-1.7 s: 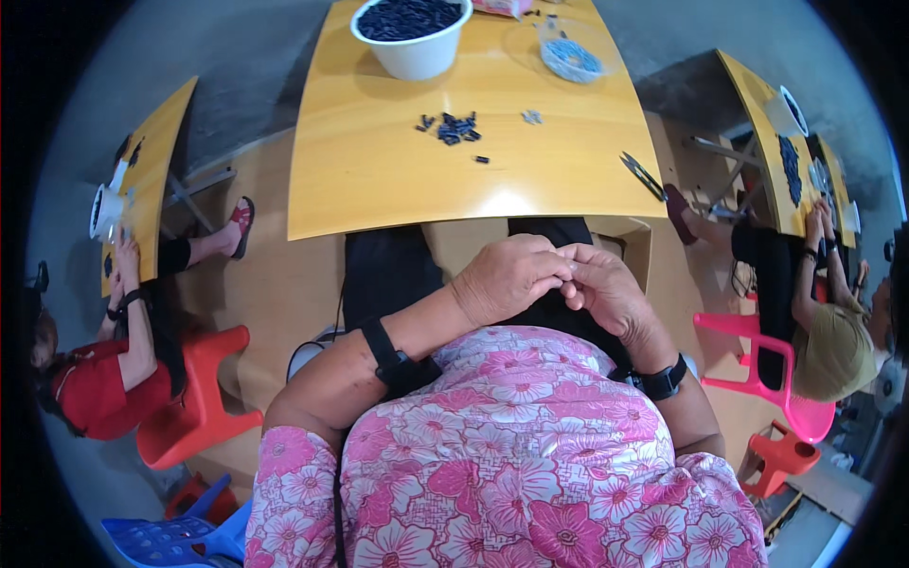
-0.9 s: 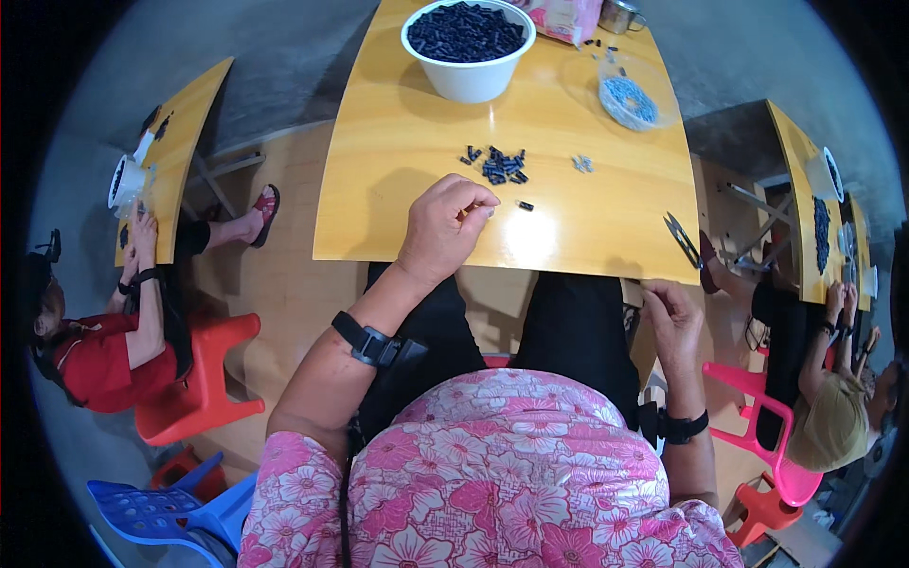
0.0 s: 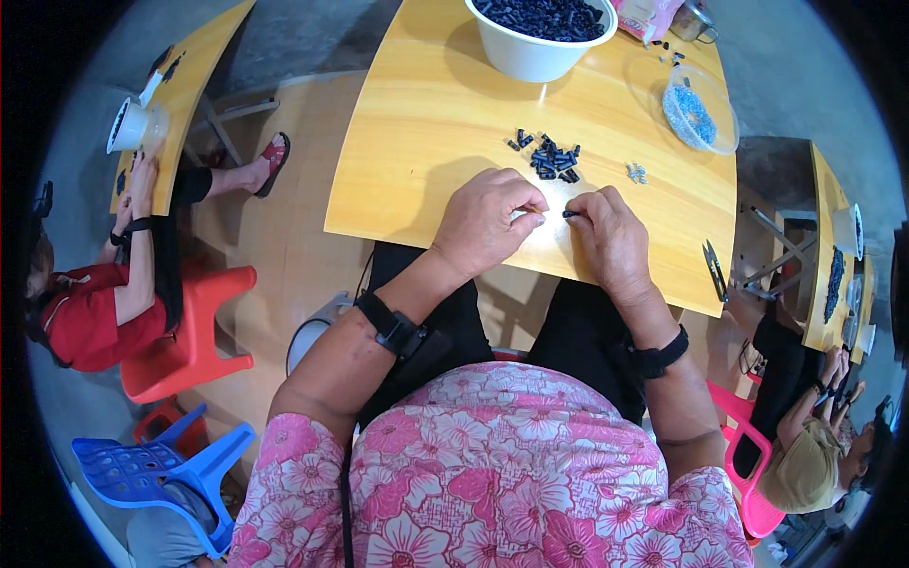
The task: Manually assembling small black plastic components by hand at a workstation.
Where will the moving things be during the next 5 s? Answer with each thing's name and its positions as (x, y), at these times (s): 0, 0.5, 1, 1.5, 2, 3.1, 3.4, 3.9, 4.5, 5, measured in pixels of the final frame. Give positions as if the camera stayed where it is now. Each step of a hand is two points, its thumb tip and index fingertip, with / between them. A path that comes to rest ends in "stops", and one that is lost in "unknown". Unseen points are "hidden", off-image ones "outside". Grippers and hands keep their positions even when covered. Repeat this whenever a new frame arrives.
left hand: (536, 215)/(534, 209) (552, 215)/(551, 210) (552, 214)/(551, 209) (558, 221)/(545, 215) (559, 228)/(545, 219) (556, 228)/(548, 220) (555, 228)/(547, 221) (557, 229)/(549, 221) stops
right hand: (577, 219)/(577, 213) (573, 219)/(576, 213) (570, 218)/(570, 214) (570, 223)/(570, 215) (566, 231)/(566, 217) (639, 190)/(640, 189) (638, 188)/(638, 185) (635, 187)/(637, 186) (618, 195)/(626, 195) (579, 218)/(586, 210)

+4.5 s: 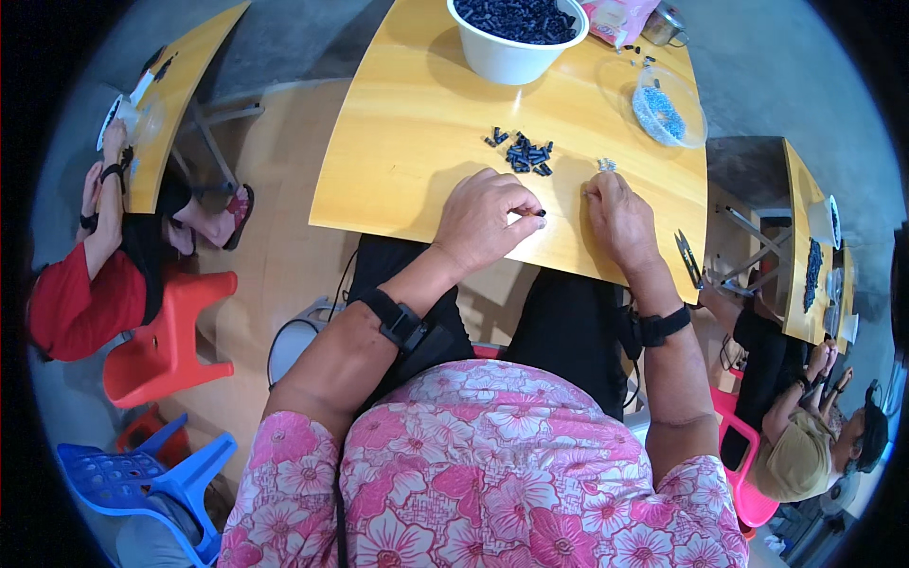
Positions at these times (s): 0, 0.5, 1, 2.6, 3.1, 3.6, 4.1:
right hand: (592, 190)/(599, 190) (554, 212)/(561, 203) (556, 216)/(562, 202) (557, 223)/(551, 212) (554, 227)/(544, 210) (557, 222)/(551, 209) (553, 227)/(549, 216)

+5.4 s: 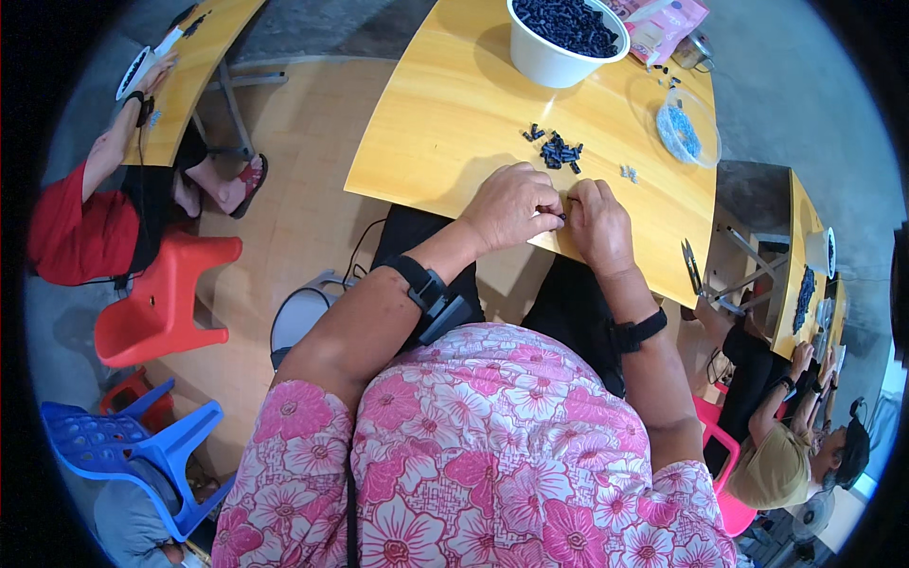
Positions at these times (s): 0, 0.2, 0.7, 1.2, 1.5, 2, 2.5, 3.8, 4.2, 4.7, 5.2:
right hand: (568, 204)/(576, 195) (572, 206)/(575, 189) (578, 208)/(568, 199) (575, 211)/(565, 201) (574, 211)/(564, 201) (573, 214)/(564, 204) (571, 216)/(563, 203) (563, 217)/(564, 215) (590, 196)/(587, 195) (531, 180)/(525, 156) (496, 216)/(508, 166)

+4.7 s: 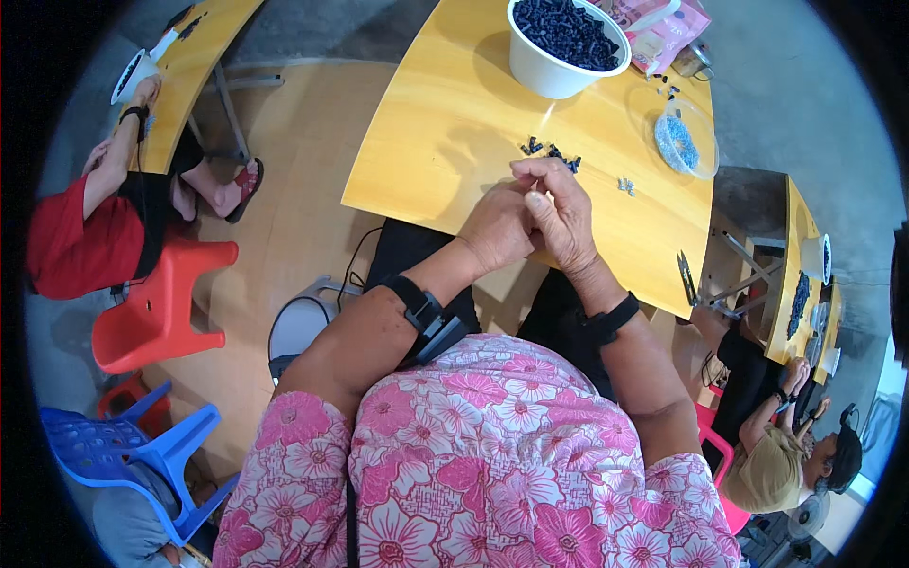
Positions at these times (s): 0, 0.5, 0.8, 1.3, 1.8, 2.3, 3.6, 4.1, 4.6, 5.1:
small black plastic tube: hidden hidden hidden hidden (552, 225) (570, 245) hidden hidden hidden hidden
small black plastic tube: hidden hidden hidden hidden hidden hidden (556, 179) (551, 187) (540, 204) (534, 200)
left hand: (547, 227)/(549, 211) (547, 238)/(549, 215) (552, 229)/(551, 208) (553, 222)/(551, 203) (543, 237)/(540, 237) (551, 240)/(551, 238) (518, 205)/(518, 204) (522, 206)/(518, 204) (532, 212)/(526, 201) (527, 206)/(523, 202)
right hand: (528, 195)/(522, 169) (493, 232)/(505, 179) (483, 242)/(500, 180) (483, 240)/(500, 177) (560, 247)/(563, 215) (561, 260)/(568, 236) (557, 193)/(560, 183) (560, 193)/(559, 189) (550, 211)/(553, 199) (539, 214)/(546, 202)

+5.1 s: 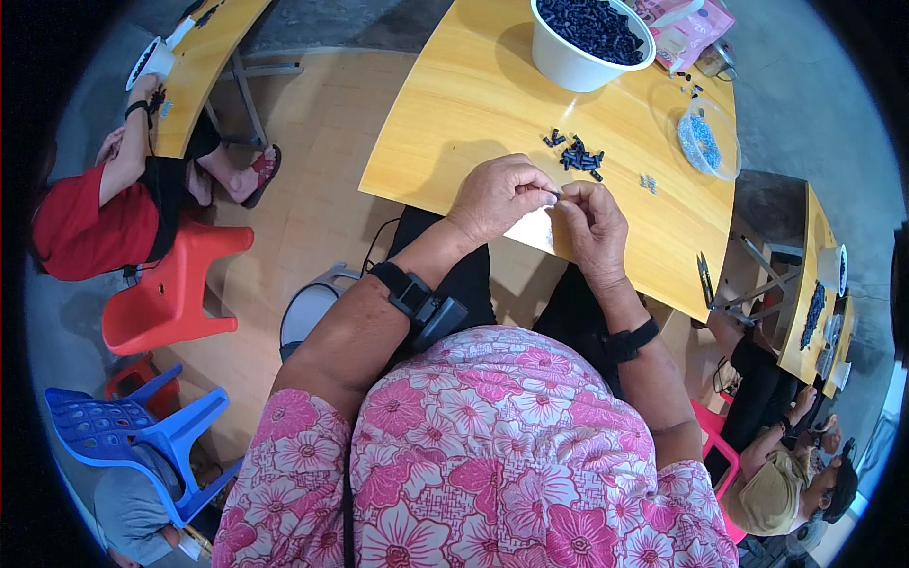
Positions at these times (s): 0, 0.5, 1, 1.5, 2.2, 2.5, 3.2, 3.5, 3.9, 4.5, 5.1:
tiny light blue insert: hidden hidden hidden hidden hidden (637, 191) (633, 193) (633, 195) (609, 189) (600, 191) (594, 190)
left hand: (548, 199)/(545, 195) (546, 205)/(543, 197) (545, 208)/(540, 203) (545, 210)/(539, 203) (545, 211)/(538, 206) (545, 210)/(538, 204) (545, 209)/(540, 203) (557, 202)/(552, 198) (583, 181)/(589, 187) (592, 197)/(588, 197) (584, 193)/(584, 196)
right hand: (560, 208)/(567, 196) (558, 206)/(557, 200) (638, 195)/(642, 192) (646, 196)/(647, 193) (647, 197)/(647, 193) (645, 198)/(645, 196) (641, 198)/(640, 199) (641, 198)/(642, 196) (615, 196)/(619, 192) (606, 197)/(611, 191) (605, 200)/(602, 192)

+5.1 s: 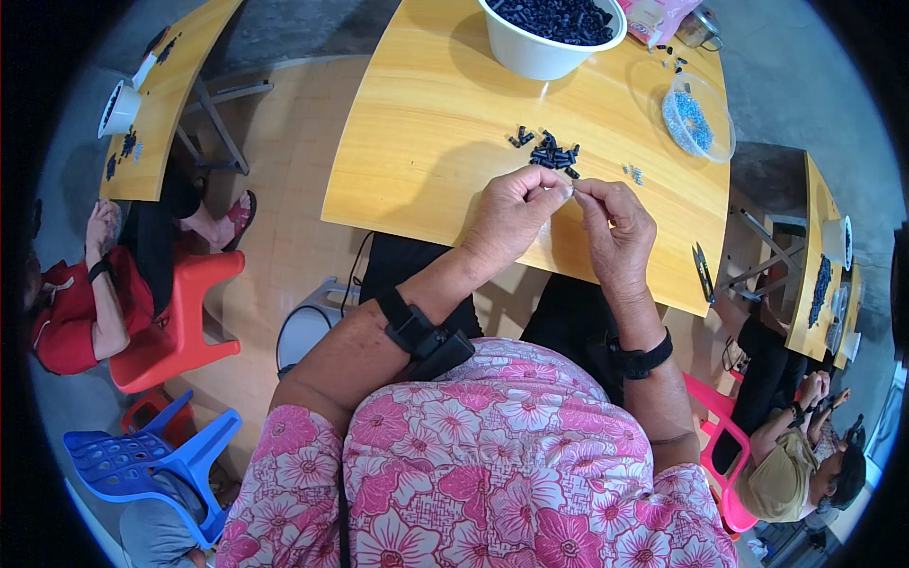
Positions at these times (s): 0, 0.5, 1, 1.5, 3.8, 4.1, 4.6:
tiny light blue insert: (572, 189) (574, 188) (576, 186) (578, 192) (583, 227) stops
left hand: (561, 193)/(562, 195) (563, 188)/(565, 196) (570, 191)/(571, 196) (569, 197)/(562, 194) (571, 236)/(565, 232) (573, 235)/(566, 224) (573, 231)/(568, 222)
right hand: (585, 199)/(581, 190) (585, 200)/(583, 192) (585, 198)/(586, 192) (586, 199)/(586, 196) (593, 228)/(592, 229) (589, 224)/(581, 228) (585, 219)/(579, 225)

